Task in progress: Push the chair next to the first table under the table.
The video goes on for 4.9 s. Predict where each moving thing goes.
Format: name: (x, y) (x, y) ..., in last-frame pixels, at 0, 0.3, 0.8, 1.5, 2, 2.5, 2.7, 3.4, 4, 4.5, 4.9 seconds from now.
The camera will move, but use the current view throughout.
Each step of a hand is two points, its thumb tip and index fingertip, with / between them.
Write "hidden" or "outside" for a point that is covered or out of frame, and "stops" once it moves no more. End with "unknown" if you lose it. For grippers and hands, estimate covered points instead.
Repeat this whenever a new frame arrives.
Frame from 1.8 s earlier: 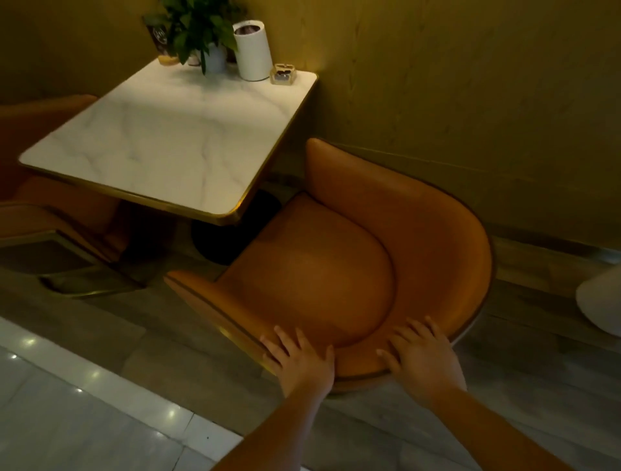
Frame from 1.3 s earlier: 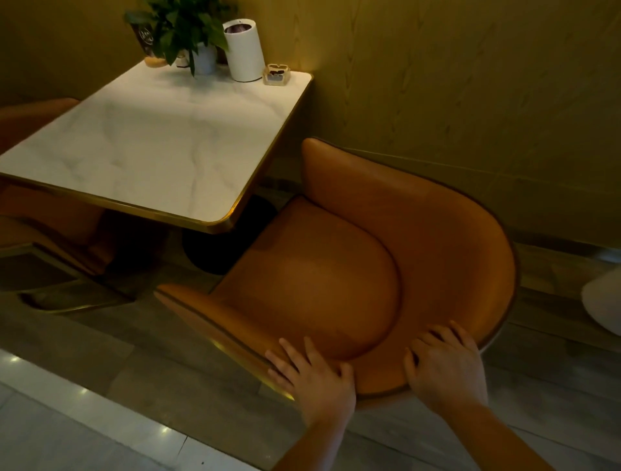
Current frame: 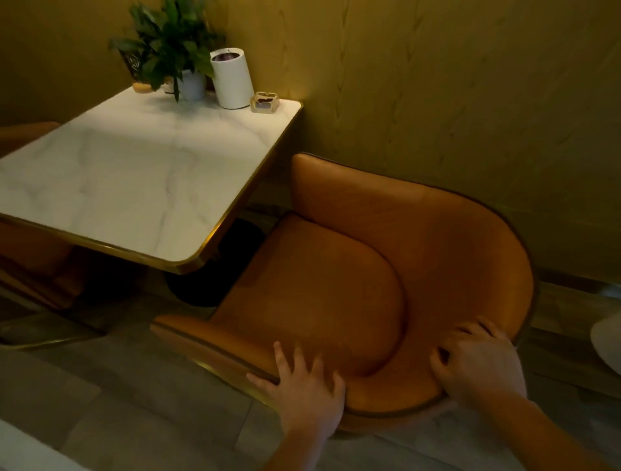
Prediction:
orange leather armchair: (357, 291) (365, 281) (367, 260) (360, 244) (349, 239) (192, 291) stops
left hand: (337, 370)/(320, 356) (359, 344)/(341, 339) (367, 300)/(350, 302) (370, 274)/(351, 278) (370, 270)/(354, 268) (331, 272)/(296, 243) (273, 285)/(229, 251) outside outside outside outside
right hand: (432, 350)/(440, 357) (446, 318)/(452, 326) (442, 270)/(446, 280) (440, 246)/(450, 257) (441, 246)/(448, 257) (401, 222)/(391, 207) (342, 221)/(333, 199) (21, 234)/(46, 209) outside outside outside

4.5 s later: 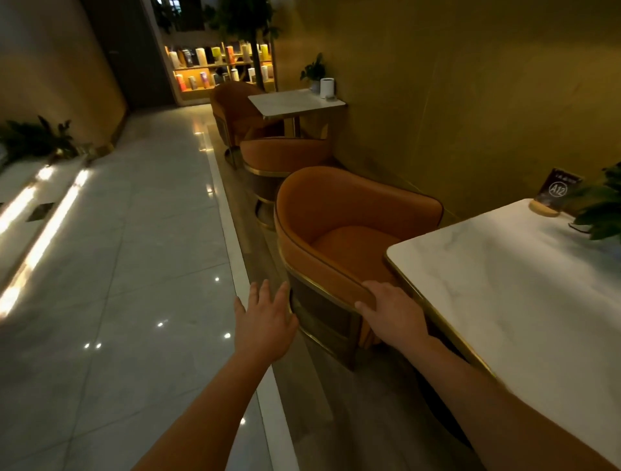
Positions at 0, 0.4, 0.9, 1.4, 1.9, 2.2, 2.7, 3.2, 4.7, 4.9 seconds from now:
orange leather armchair: (344, 248) (344, 248) (344, 248) (344, 248) (339, 235) (340, 232) (347, 225) (361, 219) (392, 211) (393, 212)
left hand: (298, 309)/(283, 276) (273, 251)/(268, 228) (285, 211)/(288, 200) (287, 205)/(294, 200) (292, 215)/(294, 208) (293, 215)/(296, 209) (307, 201)/(311, 195) (321, 188)/(326, 184) (359, 178)/(362, 175) (360, 178)/(363, 175)
right hand: (355, 300)/(364, 281) (317, 258)/(327, 248) (317, 232)/(328, 229) (304, 237)/(317, 246) (306, 235)/(317, 253) (310, 240)/(313, 255) (317, 222)/(319, 238) (328, 213)/(328, 226) (366, 201)/(366, 213) (366, 201)/(365, 213)

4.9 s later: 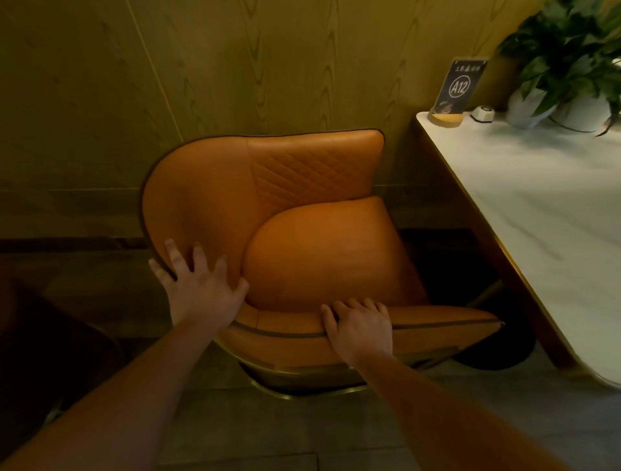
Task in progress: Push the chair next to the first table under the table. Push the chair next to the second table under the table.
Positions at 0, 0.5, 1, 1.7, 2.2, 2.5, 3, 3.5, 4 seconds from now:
orange leather armchair: (296, 254) (304, 239) (304, 239) (304, 239) (304, 239) (304, 239) (304, 239) hidden hidden
orange leather armchair: (39, 354) (39, 354) (39, 354) (39, 354) (39, 354) outside outside outside outside
left hand: (246, 276)/(223, 259) (231, 292)/(211, 252) outside unknown
right hand: (327, 306)/(337, 321) (324, 308)/(338, 308) (198, 287)/(225, 264) outside outside outside outside outside outside

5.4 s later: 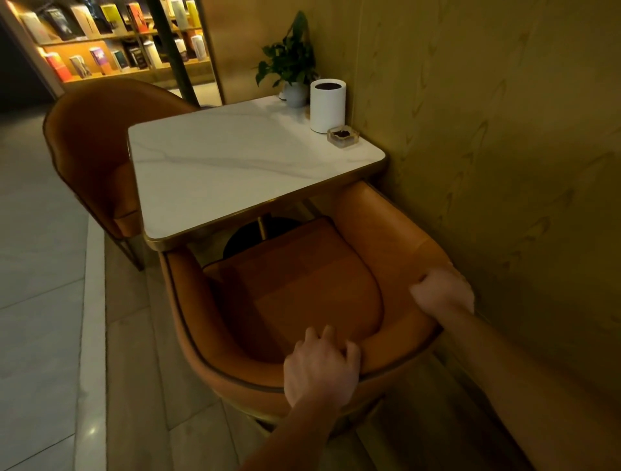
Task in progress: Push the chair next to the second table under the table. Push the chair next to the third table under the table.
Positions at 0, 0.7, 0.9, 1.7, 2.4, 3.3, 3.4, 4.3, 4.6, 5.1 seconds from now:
orange leather armchair: (306, 296) (300, 292) (174, 63) stops
orange leather armchair: (99, 155) (99, 155) (99, 155) (99, 155) (99, 155) (99, 155) (99, 155) (99, 155) (99, 155) (124, 140)
left hand: (349, 335)/(334, 332) (346, 339)/(329, 327) (310, 361)/(293, 328) outside outside outside outside (9, 100)/(22, 93) (44, 110)/(59, 107) (54, 119)/(59, 121)
right hand: (414, 285)/(420, 286) (369, 305)/(381, 288) (343, 322)/(353, 301) (72, 292)/(112, 261) outside outside outside (37, 118)/(54, 122) (56, 126)/(67, 133) (61, 136)/(65, 146)

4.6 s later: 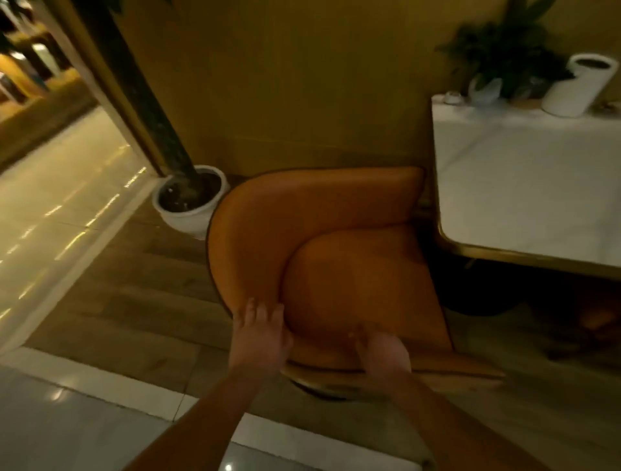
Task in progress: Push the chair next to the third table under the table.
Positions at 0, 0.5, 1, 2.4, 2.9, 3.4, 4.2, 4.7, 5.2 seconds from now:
orange leather armchair: (335, 277) (325, 274) (329, 269) (334, 193) stops
left hand: (290, 331)/(281, 304) (280, 333)/(269, 331) (280, 323)/(273, 317) (293, 198)/(287, 199) (291, 201)/(287, 200) (297, 179)/(293, 183) (287, 146)/(291, 147) (292, 135)/(297, 137) (298, 132)/(304, 136)
right hand: (354, 333)/(359, 328) (339, 345)/(348, 353) (339, 336)/(346, 339) (335, 214)/(340, 220) (334, 215)/(340, 220) (335, 201)/(341, 207) (313, 190)/(320, 198) (301, 190)/(315, 199) (302, 195)/(322, 204)

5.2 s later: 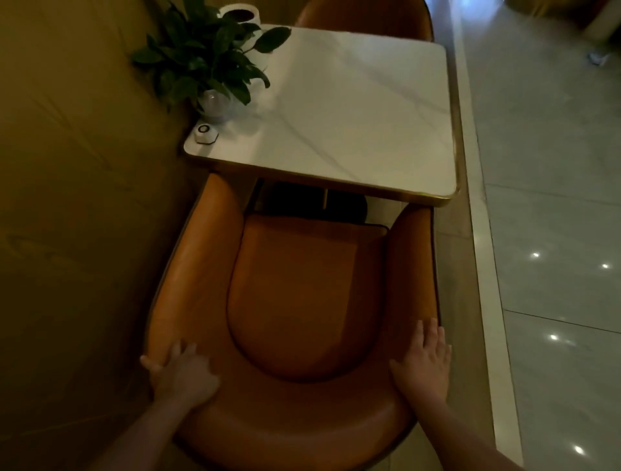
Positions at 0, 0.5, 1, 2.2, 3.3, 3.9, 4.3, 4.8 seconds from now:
orange leather armchair: (296, 316) (290, 319) (283, 317) (266, 308) (265, 300) (266, 295) (269, 270) (271, 272)
left hand: (217, 372)/(211, 361) (202, 353)/(200, 340) (187, 347)/(189, 345) (171, 340)/(169, 331) (177, 323)/(176, 319) (173, 323)/(173, 322) (181, 316)/(174, 320) (184, 306)/(187, 300)
right hand: (391, 355)/(423, 319) (388, 354)/(430, 320) (393, 364)/(426, 325) (356, 348)/(376, 308) (364, 324)/(378, 285) (364, 326)/(378, 284) (346, 311)/(376, 276) (356, 306)/(378, 270)

